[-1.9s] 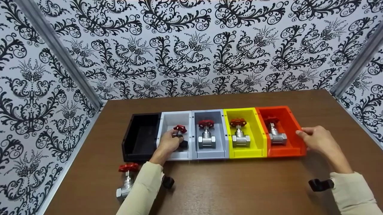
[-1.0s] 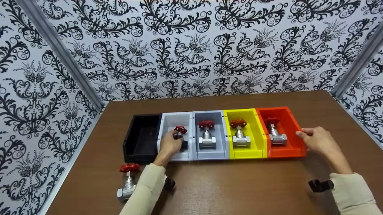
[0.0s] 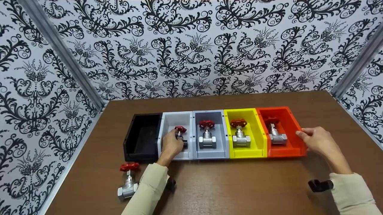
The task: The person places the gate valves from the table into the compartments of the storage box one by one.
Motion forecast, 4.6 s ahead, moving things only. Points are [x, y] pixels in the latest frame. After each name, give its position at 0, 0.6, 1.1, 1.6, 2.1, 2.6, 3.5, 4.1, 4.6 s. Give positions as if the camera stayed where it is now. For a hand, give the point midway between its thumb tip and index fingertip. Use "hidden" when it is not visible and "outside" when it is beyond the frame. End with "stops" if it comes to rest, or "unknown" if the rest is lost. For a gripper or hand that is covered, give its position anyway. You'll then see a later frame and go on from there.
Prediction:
left hand: [181, 137] [182, 135] [181, 134] [180, 137] [173, 141] [164, 147] [146, 160] [131, 165] [129, 171]

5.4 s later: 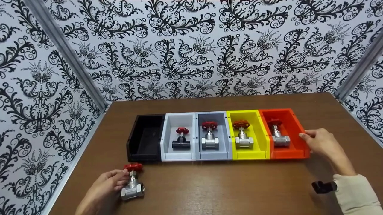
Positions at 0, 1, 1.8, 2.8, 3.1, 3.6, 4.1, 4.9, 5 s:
silver gate valve with red handwheel: [133, 182] [133, 181] [131, 184] [132, 178] [132, 174] [132, 169] [134, 164] [136, 158] [136, 157]
left hand: [130, 175] [138, 176] [137, 177] [138, 172] [138, 168] [140, 160] [141, 160] [142, 153] [142, 152]

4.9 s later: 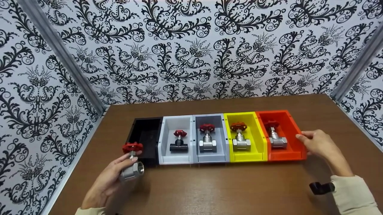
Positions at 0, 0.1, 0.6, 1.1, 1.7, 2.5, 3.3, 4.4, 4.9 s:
silver gate valve with red handwheel: [132, 161] [132, 161] [133, 158] [136, 152] [140, 146] [143, 141] [148, 136] stops
left hand: [139, 156] [139, 156] [141, 157] [141, 151] [143, 145] [146, 141] [151, 136] stops

